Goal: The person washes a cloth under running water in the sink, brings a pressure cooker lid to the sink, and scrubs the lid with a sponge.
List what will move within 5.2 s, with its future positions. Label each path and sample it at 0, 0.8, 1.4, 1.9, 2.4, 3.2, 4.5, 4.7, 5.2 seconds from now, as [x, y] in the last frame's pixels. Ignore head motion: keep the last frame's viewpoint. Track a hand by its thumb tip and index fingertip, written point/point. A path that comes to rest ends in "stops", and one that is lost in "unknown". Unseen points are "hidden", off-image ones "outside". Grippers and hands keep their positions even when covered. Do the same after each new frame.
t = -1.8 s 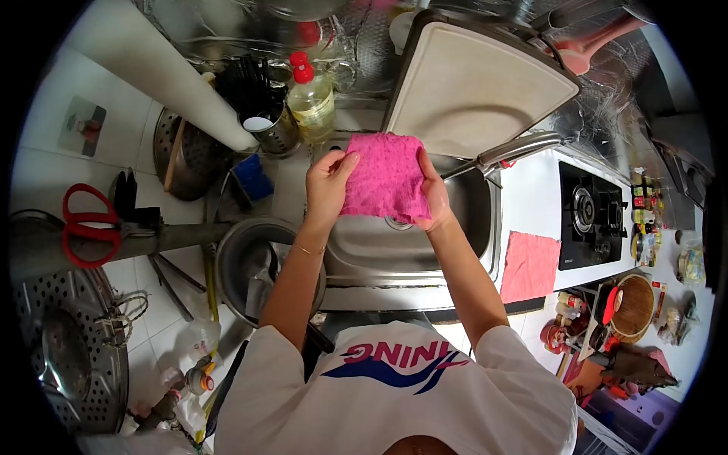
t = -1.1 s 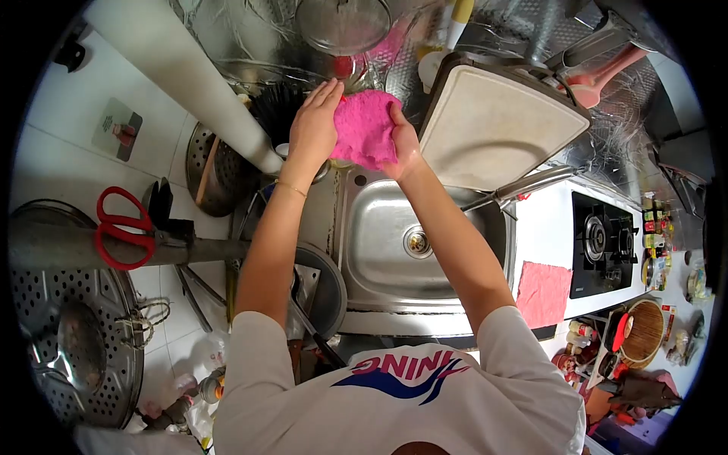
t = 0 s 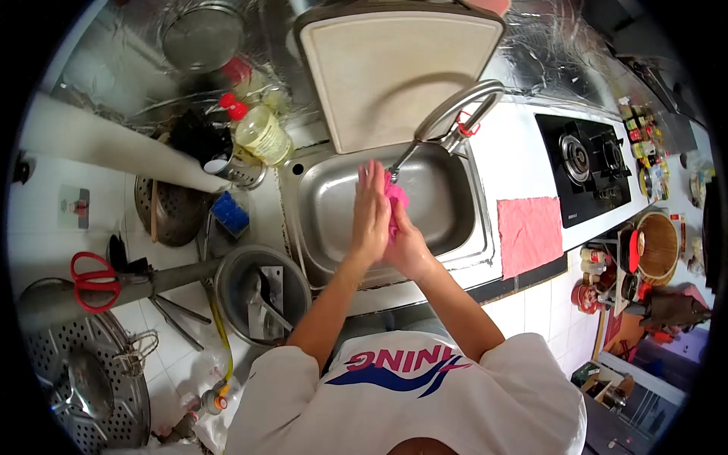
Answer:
bright pink cloth: [395, 205] [447, 208] [395, 201] [380, 207] [373, 203] [391, 196] [388, 215] [390, 217] [407, 170]
left hand: [385, 197]/[378, 164] [443, 202]/[434, 178] [391, 195]/[388, 181] [371, 181]/[378, 184] [370, 185]/[369, 182] [390, 193]/[387, 185] [387, 190]/[384, 196] [386, 185]/[383, 191] [373, 187]/[375, 189]
right hand: [402, 200]/[372, 191] [459, 206]/[432, 197] [466, 149]/[460, 160] [462, 161]/[449, 172] [394, 188]/[379, 185] [392, 190]/[373, 187] [399, 192]/[387, 202] [405, 193]/[392, 197] [399, 186]/[398, 173]

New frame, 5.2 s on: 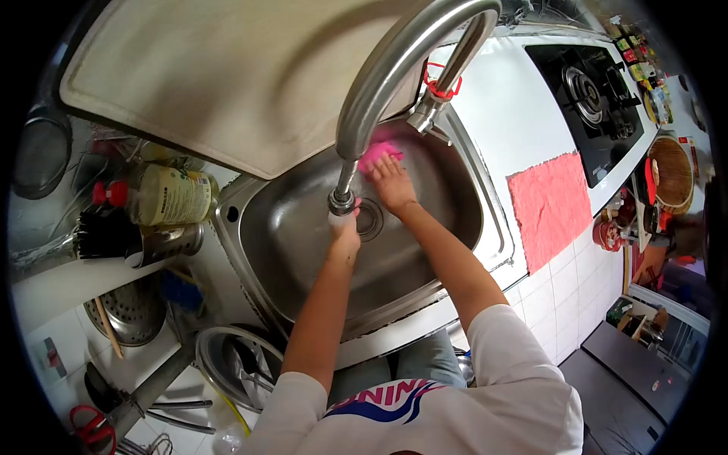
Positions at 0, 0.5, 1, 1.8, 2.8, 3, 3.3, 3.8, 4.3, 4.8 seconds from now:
bright pink cloth: [380, 156] [415, 145] [437, 174] [450, 236] [432, 259] [434, 259] [446, 245] [315, 311] [267, 268] hidden
flexible steel faucet spray head: [341, 201] [341, 201] [341, 201] [362, 215] [410, 165] [399, 158] [416, 192] [340, 223] [309, 216] [318, 193]
left hand: [342, 193]/[346, 192] [364, 201]/[372, 205] [354, 201]/[359, 202] [357, 220]/[361, 191] [410, 181]/[404, 156] [398, 170]/[389, 148] [409, 206]/[412, 180] [343, 242]/[346, 220] [309, 232]/[304, 210] [317, 204]/[311, 184]
right hand: [377, 180]/[371, 163] [439, 174]/[431, 151] [450, 184]/[451, 180] [455, 240]/[461, 236] [435, 271]/[441, 263] [436, 269]/[444, 263] [443, 258]/[449, 251] [331, 330]/[319, 322] [258, 274]/[255, 252] [244, 232]/[244, 212]

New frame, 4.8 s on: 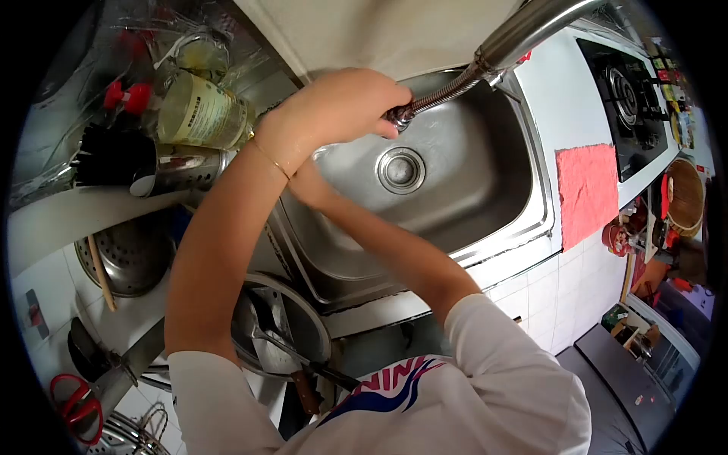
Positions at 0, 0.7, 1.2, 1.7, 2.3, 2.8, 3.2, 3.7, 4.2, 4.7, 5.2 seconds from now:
bright pink cloth: hidden hidden [416, 88] [407, 113] [398, 139] [364, 224] [435, 199] [443, 134] [413, 148] [371, 184] [462, 181]
flexible steel faucet spray head: [398, 117] [403, 107] [408, 104] [412, 107] [412, 108] [405, 127] [405, 126] [410, 124] stops
left hand: [393, 129]/[389, 107] [396, 118]/[405, 93] [405, 115]/[412, 91] [408, 118]/[415, 92] [407, 118]/[415, 92] [410, 138]/[409, 112] [408, 137]/[411, 110] [415, 132]/[418, 103] [419, 134]/[421, 112] [429, 138]/[421, 111] [392, 191]/[390, 183]
right hand: [278, 165]/[280, 143] [369, 107]/[377, 94] [403, 96]/[413, 85] [319, 154]/[311, 134] [351, 141]/[351, 134] [362, 250]/[347, 241] [422, 226]/[412, 222] [428, 152]/[429, 128] [388, 166]/[390, 149] [375, 185]/[371, 177] [464, 179]/[469, 170]

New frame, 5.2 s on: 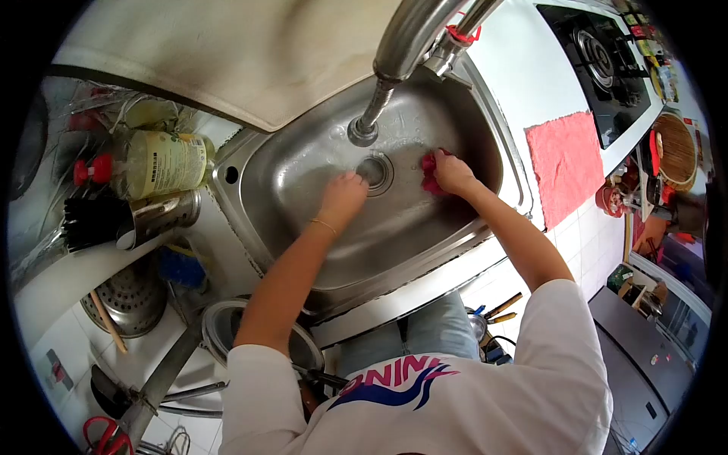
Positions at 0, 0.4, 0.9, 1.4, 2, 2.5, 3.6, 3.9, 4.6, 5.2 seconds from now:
bright pink cloth: [432, 173] [432, 173] [430, 174] [429, 173] [427, 173] [409, 152] [428, 127] [428, 133] [420, 139] [390, 163]
round metal drain strainer: [372, 173] [372, 170] [377, 156] [372, 155] [364, 156] [382, 155] [375, 139] [377, 148] [373, 169] hidden
left hand: [361, 195]/[359, 188] [367, 190]/[366, 190] [359, 177]/[366, 170] [346, 152]/[355, 155] [339, 155]/[349, 157] [360, 147]/[361, 145] [364, 162]/[366, 153] [358, 174]/[368, 166] [356, 184]/[364, 176] [350, 196]/[355, 187]
right hand: [434, 171]/[439, 161] [438, 167]/[439, 159] [433, 167]/[436, 159] [432, 165]/[432, 157] [429, 167]/[429, 155] [420, 147]/[424, 141] [458, 114]/[455, 111] [458, 123]/[455, 122] [445, 127]/[442, 131] [368, 193]/[369, 193]

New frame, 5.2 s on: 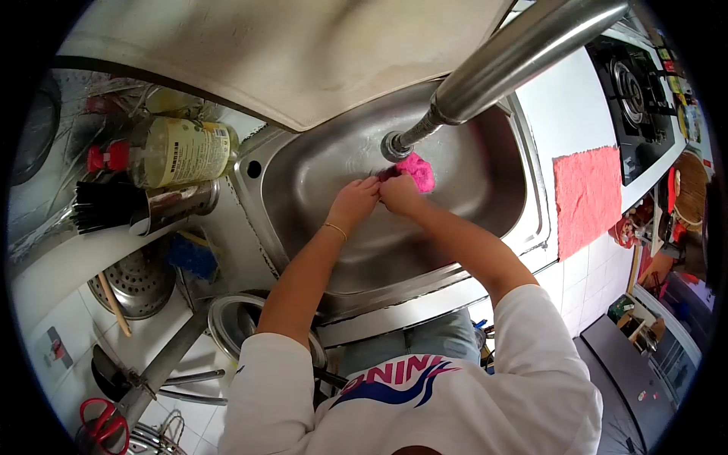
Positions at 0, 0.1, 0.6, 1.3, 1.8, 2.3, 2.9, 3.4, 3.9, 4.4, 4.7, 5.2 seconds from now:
bright pink cloth: [414, 173] [412, 172] [416, 168] [400, 196] [416, 165] [438, 188] [431, 156] [364, 133] [339, 230] [389, 175] [403, 174] [408, 161]
left hand: [371, 202]/[377, 193] [374, 201]/[381, 191] [373, 202]/[384, 190] [378, 199]/[382, 192] [374, 197]/[381, 189] [381, 172]/[381, 172] [377, 148]/[384, 135] [365, 145]/[369, 144] [342, 167]/[346, 168] [366, 156]/[373, 168] [391, 147]/[397, 143] [402, 157]/[392, 152]
right hand: [389, 200]/[390, 200] [382, 187]/[381, 188] [393, 197]/[393, 194] [387, 180]/[380, 176] [393, 184]/[395, 180] [438, 205]/[439, 196] [425, 169]/[428, 165] [344, 160]/[350, 151] [329, 234]/[335, 229] [390, 170]/[391, 177] [420, 163]/[410, 163] [385, 159]/[378, 166]

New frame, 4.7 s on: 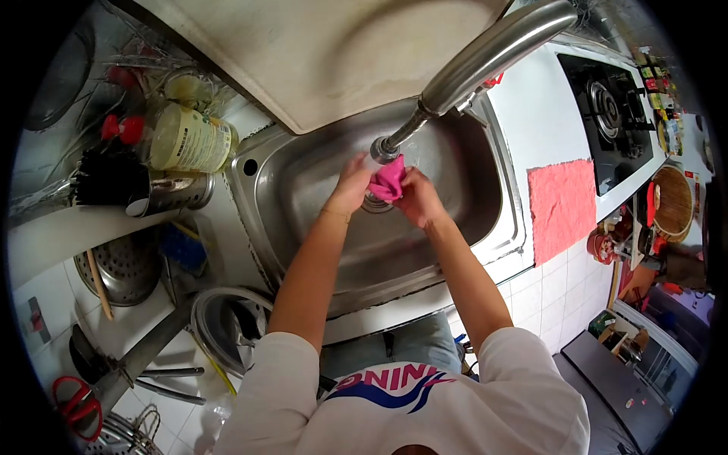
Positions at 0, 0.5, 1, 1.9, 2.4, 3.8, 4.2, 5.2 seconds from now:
bright pink cloth: [388, 181] [393, 171] [381, 179] [392, 204] [370, 189] [381, 183] stops
left hand: [378, 156]/[384, 153] [387, 165]/[379, 161] [371, 163]/[378, 167] [387, 161]/[375, 162] [364, 142]/[355, 144] [375, 163]/[375, 168] [392, 157]/[386, 168] [374, 147]/[380, 151]
right hand: [404, 171]/[394, 171] [371, 169]/[364, 176] [393, 150]/[377, 154] [391, 150]/[378, 160] [383, 160]/[369, 167] [406, 142]/[390, 155] [389, 155]/[374, 162] [404, 154]/[391, 159]

